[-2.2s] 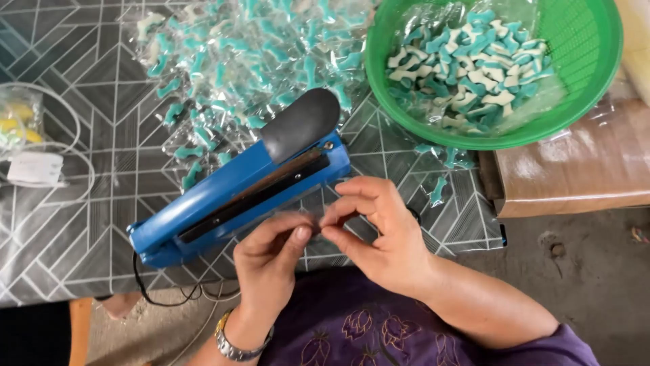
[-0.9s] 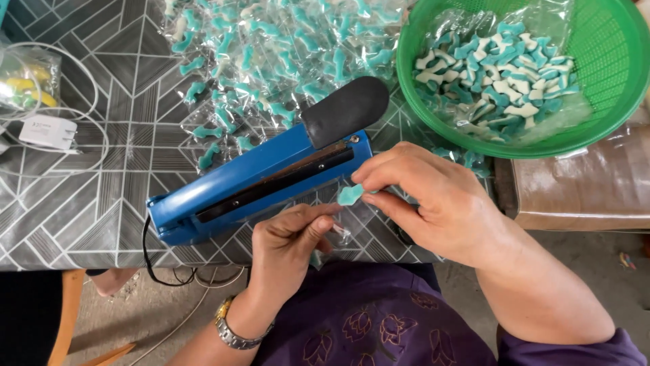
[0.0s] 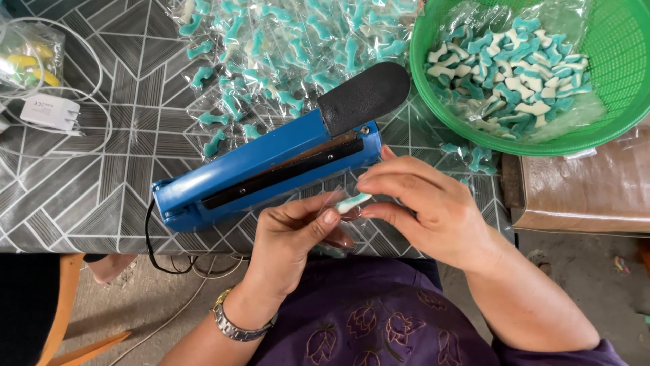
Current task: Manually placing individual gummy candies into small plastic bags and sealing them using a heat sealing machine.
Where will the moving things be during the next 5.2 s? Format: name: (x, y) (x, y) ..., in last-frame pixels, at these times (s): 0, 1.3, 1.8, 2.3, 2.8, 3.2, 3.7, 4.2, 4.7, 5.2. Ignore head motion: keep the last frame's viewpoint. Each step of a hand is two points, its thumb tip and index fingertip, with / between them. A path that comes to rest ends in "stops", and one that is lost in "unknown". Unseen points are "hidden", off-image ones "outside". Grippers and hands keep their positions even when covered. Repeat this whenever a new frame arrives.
clear plastic strip of gummy pouches: (338, 230) (345, 232) (342, 232) (328, 231) (329, 230) (323, 224) (304, 205) (306, 207) (304, 212) (307, 215)
blue and white gummy candy: (352, 203) (352, 210) (344, 213) (343, 214) (336, 214) (327, 214) (299, 180) (297, 182) (294, 189) (294, 191)
left hand: (334, 218)/(339, 194) (350, 232)/(343, 209) (347, 228)/(347, 198) (335, 216)/(318, 187) (324, 215)/(299, 179) (316, 218)/(304, 191) (309, 193)/(311, 205) (303, 196)/(313, 209) (303, 192)/(316, 204) (303, 197)/(319, 210)
right hand: (363, 212)/(362, 188) (355, 229)/(363, 193) (363, 204)/(354, 199) (356, 212)/(355, 175) (348, 209)/(364, 168) (334, 202)/(349, 168) (298, 218)/(295, 190) (295, 226)/(296, 154) (289, 238)/(280, 165) (288, 245)/(277, 165)

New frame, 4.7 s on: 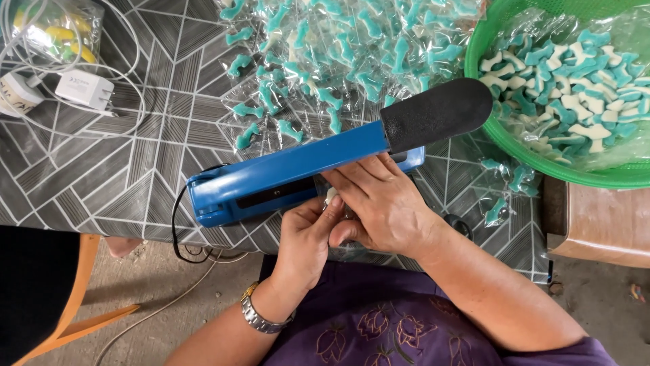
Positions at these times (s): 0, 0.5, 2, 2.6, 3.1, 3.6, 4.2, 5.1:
blue and white gummy candy: (331, 195) (330, 198) (338, 186) stops
left hand: (338, 198)/(349, 212) (338, 203)/(352, 218) (337, 194)/(352, 222) (338, 189)/(357, 213) (336, 194)/(359, 206) (334, 196)/(364, 217) (333, 195)/(361, 204) (349, 206)/(364, 201)
right hand: (326, 249)/(322, 170) (322, 255)/(317, 169) (342, 241)/(332, 162) (348, 241)/(336, 166) (361, 244)/(352, 175) (341, 69)/(384, 24) (361, 105)/(373, 67) (355, 100)/(358, 92)

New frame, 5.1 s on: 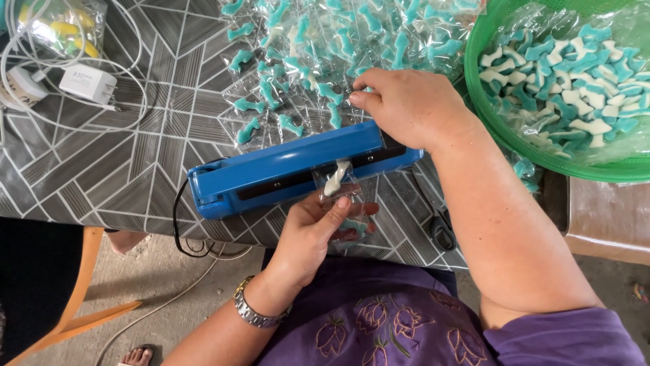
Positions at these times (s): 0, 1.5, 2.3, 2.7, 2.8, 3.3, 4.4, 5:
clear plastic strip of gummy pouches: (345, 206) (348, 212) (344, 208) (343, 207) (345, 207) (343, 208) (350, 228) (397, 257)
blue and white gummy candy: (336, 178) (336, 179) (336, 177) (335, 176) (336, 174) (334, 179) (345, 204) (411, 229)
left hand: (348, 199)/(363, 196) (347, 199)/(367, 201) (339, 188)/(355, 193) (337, 189)/(356, 194) (338, 189)/(356, 196) (339, 186)/(357, 199) (366, 210)/(367, 210) (392, 285)/(397, 282)
right hand: (354, 95)/(357, 88) (357, 96)/(360, 94) (364, 81)/(383, 75) (529, 100)/(477, 45) (467, 110)/(462, 74) (343, 151)/(363, 100) (358, 187)/(354, 178) (441, 217)/(463, 183)

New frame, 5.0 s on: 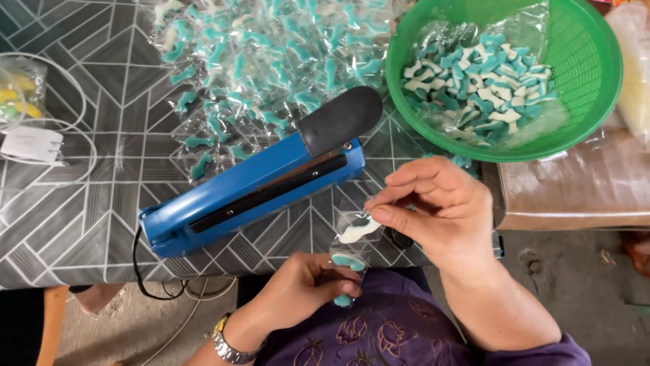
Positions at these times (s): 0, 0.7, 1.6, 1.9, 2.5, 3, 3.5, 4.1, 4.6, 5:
clear plastic strip of gummy pouches: (350, 258) (373, 256) (355, 20) hidden hidden hidden hidden hidden hidden hidden
blue and white gummy candy: (359, 230) (400, 219) hidden hidden hidden hidden hidden hidden hidden hidden
small clear bag with blue gummy: (459, 163) (459, 163) (459, 163) (459, 163) hidden hidden hidden (316, 229) (273, 209) (277, 204)
left hand: (354, 287)/(360, 284) (359, 306)/(360, 303) (349, 295)/(352, 278) (348, 288)/(352, 271) (350, 284)/(353, 269) (350, 282)/(354, 267) (349, 246)/(357, 227) (311, 208)/(325, 204) (282, 214)/(291, 214) (280, 217)/(296, 226)
right hand: (377, 213)/(388, 180) (427, 197)/(446, 164) (417, 46)/(429, 25) (446, 183)/(445, 176) (449, 168)/(454, 156) (452, 168)/(452, 152) (394, 207)/(391, 191) (324, 215)/(316, 197) (268, 218)/(264, 191) (278, 265)/(273, 218)

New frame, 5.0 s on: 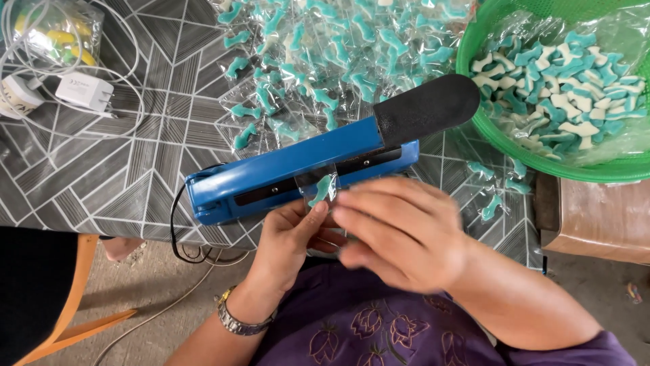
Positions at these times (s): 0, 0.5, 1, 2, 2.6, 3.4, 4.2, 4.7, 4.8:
left hand: (323, 203)/(336, 214) (321, 197)/(340, 205) (322, 197)/(341, 205) (334, 201)/(345, 207) (328, 196)/(348, 208) (321, 192)/(343, 199) (324, 194)/(340, 203) (318, 196)/(335, 196) (319, 195)/(336, 195)
right hand: (337, 259)/(334, 208) (343, 99)/(365, 56) (343, 106)/(356, 81) (349, 102)/(353, 101) (349, 100)/(354, 106) (353, 100)/(355, 108) (358, 99)/(358, 107) (366, 77)/(389, 89) (369, 76)/(392, 86)

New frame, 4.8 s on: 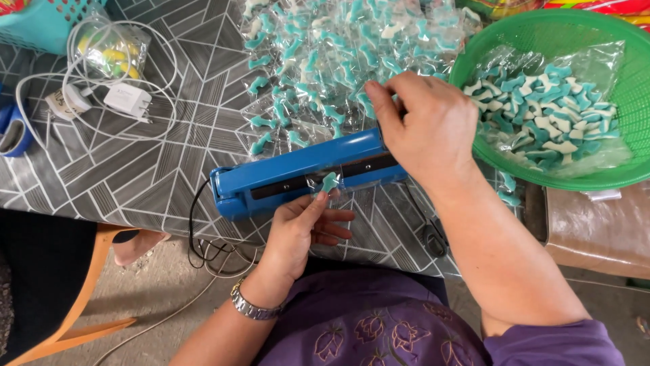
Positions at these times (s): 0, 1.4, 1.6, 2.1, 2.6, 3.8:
left hand: (325, 193)/(340, 196) (325, 196)/(338, 209) (324, 195)/(339, 207) (326, 192)/(341, 203) (327, 188)/(343, 199) (327, 186)/(338, 191)
right hand: (371, 89)/(390, 98) (321, 231)/(309, 169) (316, 232)/(305, 171) (342, 223)/(334, 161) (346, 215)/(342, 160) (355, 158)/(354, 157)

